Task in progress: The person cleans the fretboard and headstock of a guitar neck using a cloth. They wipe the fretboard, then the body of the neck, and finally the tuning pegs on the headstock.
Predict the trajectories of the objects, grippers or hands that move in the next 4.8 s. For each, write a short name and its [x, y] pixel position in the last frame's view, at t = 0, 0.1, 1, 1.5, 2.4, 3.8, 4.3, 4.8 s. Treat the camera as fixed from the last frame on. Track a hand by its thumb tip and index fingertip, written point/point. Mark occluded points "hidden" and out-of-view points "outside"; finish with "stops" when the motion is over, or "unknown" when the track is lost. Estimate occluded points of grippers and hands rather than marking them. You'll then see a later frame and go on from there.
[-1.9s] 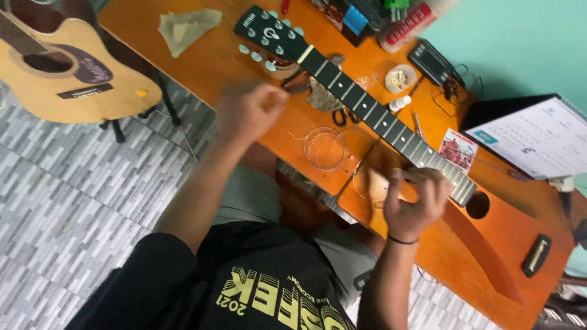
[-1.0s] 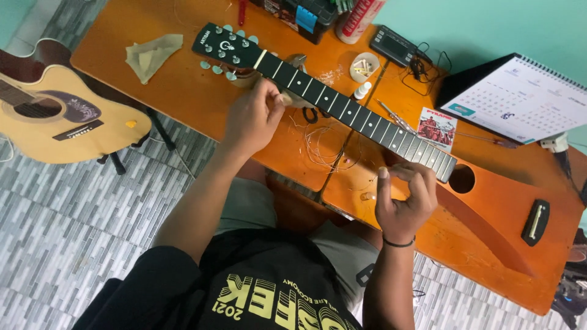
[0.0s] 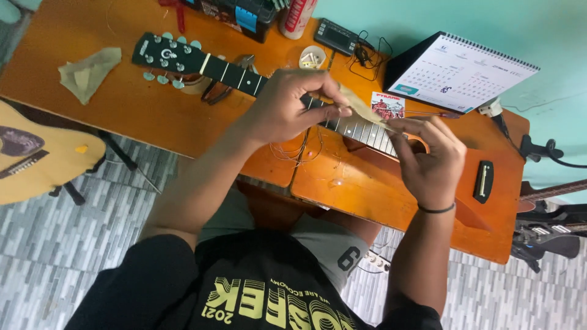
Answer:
orange travel guitar: [358, 128] [358, 128] [358, 128] [358, 128] [358, 128] [367, 137] [366, 136] [371, 134]
beige cleaning cloth: [362, 107] [356, 97] [253, 85] [205, 68] [442, 162] [477, 205] [514, 153] [452, 147]
left hand: [345, 114]/[342, 109] [335, 117]/[329, 114] [196, 101]/[185, 66] [189, 97]/[186, 69] [366, 158]/[382, 133] [417, 161]/[408, 126] [416, 159]/[400, 128] [414, 153]/[407, 122]
right hand: [391, 128]/[388, 127] [380, 131]/[379, 127] [222, 116]/[258, 74] [199, 112]/[207, 60] [424, 174]/[455, 156] [443, 214]/[476, 204] [480, 155]/[493, 134] [403, 170]/[435, 141]

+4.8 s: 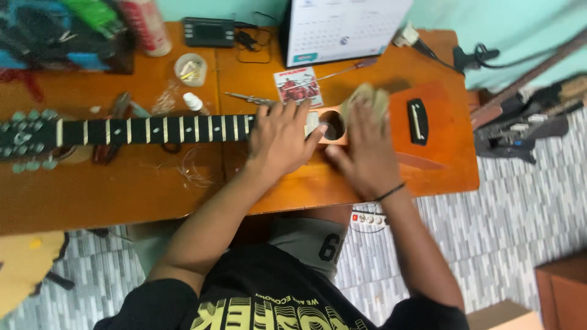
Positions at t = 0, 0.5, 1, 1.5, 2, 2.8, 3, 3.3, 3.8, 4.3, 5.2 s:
orange travel guitar: [280, 126] [248, 134] [273, 126] [271, 125] [281, 123] [257, 149] [261, 151] [264, 150] [253, 141] [256, 138] [251, 136]
beige cleaning cloth: [365, 105] [371, 176] [339, 156] [352, 135] [360, 131] hidden hidden hidden hidden hidden hidden
left hand: [326, 129]/[309, 99] [222, 198]/[213, 175] [103, 138]/[114, 143] [93, 137]/[114, 141] [83, 134]/[100, 138] [1, 155]/[24, 166] outside/[21, 171] [17, 165]/[26, 164] [84, 123]/[75, 119] [83, 122]/[95, 114] [89, 122]/[101, 116]
right hand: [325, 150]/[347, 105] [389, 168]/[376, 163] [327, 133]/[333, 118] [335, 108]/[333, 107] [343, 107]/[341, 103] [351, 138]/[352, 103] [362, 158]/[360, 92] [349, 160]/[356, 114] [313, 161]/[338, 126] [306, 158]/[315, 133] [302, 152]/[308, 128]

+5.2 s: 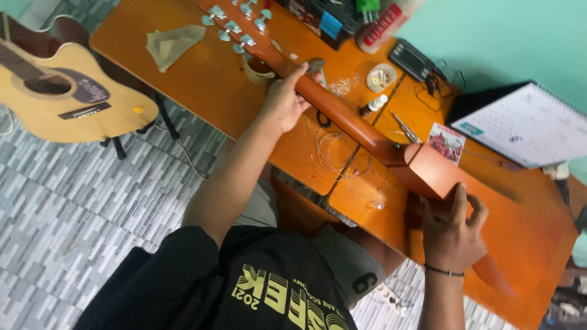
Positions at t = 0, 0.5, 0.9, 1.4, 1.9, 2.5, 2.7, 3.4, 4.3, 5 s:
orange travel guitar: [394, 156] [395, 153] [404, 154] stops
beige cleaning cloth: hidden hidden [421, 227] [426, 215] [413, 228] [511, 189] [464, 178] [448, 175] [519, 230] [449, 176]
left hand: [306, 66]/[313, 67] [288, 74]/[285, 78] [393, 178]/[402, 150] [447, 214]/[423, 215] [445, 234]/[411, 213] [506, 171]/[523, 173] [423, 170]/[456, 177] [403, 177]/[429, 135] [403, 175]/[425, 140] [399, 172]/[422, 142]
right hand: [427, 198]/[460, 185] [441, 200]/[471, 191] [437, 230]/[457, 185] [448, 222]/[463, 217] [426, 229]/[428, 230] [547, 214]/[577, 213] [476, 224]/[484, 219] [444, 183]/[468, 157] [480, 218]/[516, 204] [404, 166]/[444, 145]

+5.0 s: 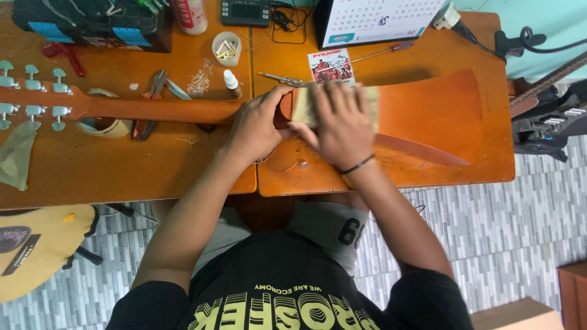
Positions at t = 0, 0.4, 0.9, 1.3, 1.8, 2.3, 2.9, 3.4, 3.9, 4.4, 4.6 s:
orange travel guitar: [286, 108] [284, 108] [282, 112] [283, 109] [282, 111] [282, 111] [284, 112] [283, 113] [274, 115] stops
beige cleaning cloth: [334, 108] [423, 104] [332, 109] [343, 113] [312, 108] [306, 110] [312, 108] [318, 108] [234, 111] [225, 124] [238, 121]
left hand: [295, 132]/[292, 93] [296, 132]/[290, 90] [298, 135]/[287, 93] [299, 132]/[291, 89] [299, 132]/[290, 90] [287, 133]/[280, 83] [285, 134]/[279, 83] [281, 133]/[276, 83] [170, 125]/[165, 116] [124, 137]/[112, 120] [129, 136]/[109, 115]
right hand: [291, 127]/[310, 82] [392, 152]/[396, 79] [302, 161]/[297, 94] [364, 115]/[363, 98] [306, 135]/[309, 73] [299, 147]/[296, 89] [308, 136]/[303, 90] [317, 136]/[314, 90] [238, 122]/[223, 104] [220, 137]/[214, 102] [247, 127]/[238, 117]

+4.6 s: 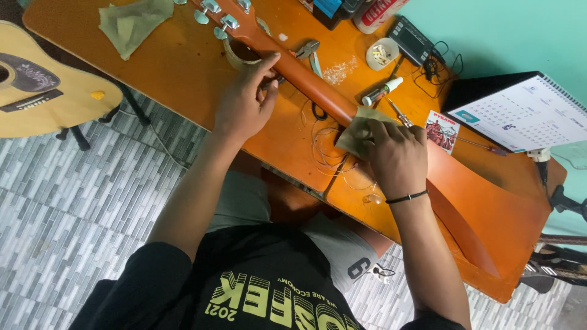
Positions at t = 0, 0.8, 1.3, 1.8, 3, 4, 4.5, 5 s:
orange travel guitar: [394, 147] [394, 147] [394, 147] [394, 147] [390, 142] [392, 132] [376, 142] [377, 143]
beige cleaning cloth: [365, 132] [248, 43] [238, 35] [239, 5] outside outside outside outside
left hand: [274, 84]/[276, 56] [261, 81]/[234, 49] [237, 70]/[194, 34] outside outside outside outside outside
right hand: [368, 141]/[370, 129] [256, 40]/[248, 26] [247, 17]/[243, 11] [251, 3]/outside outside outside outside outside

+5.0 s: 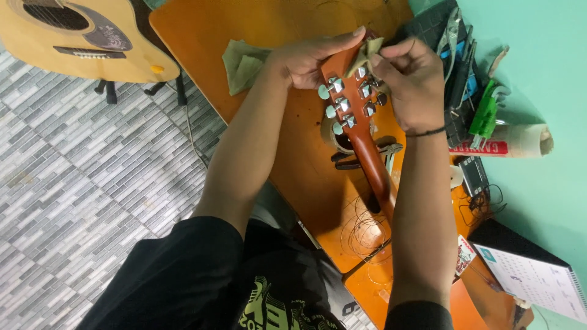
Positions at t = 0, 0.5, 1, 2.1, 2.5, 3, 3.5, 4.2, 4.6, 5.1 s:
orange travel guitar: [415, 254] [418, 258] [420, 262] [427, 273] [427, 270] [430, 273] stops
beige cleaning cloth: [369, 58] [377, 77] [374, 72] [378, 101] [353, 111] [351, 118] [343, 123] [338, 113] [337, 109] [341, 99]
right hand: [374, 58]/[383, 57] [381, 76]/[383, 79] [375, 80]/[382, 73] [385, 94]/[386, 92] [333, 144]/[337, 135] [333, 132]/[327, 137] [332, 139]/[334, 144] [323, 121]/[328, 118] [325, 127]/[329, 122] [329, 121]/[322, 112]

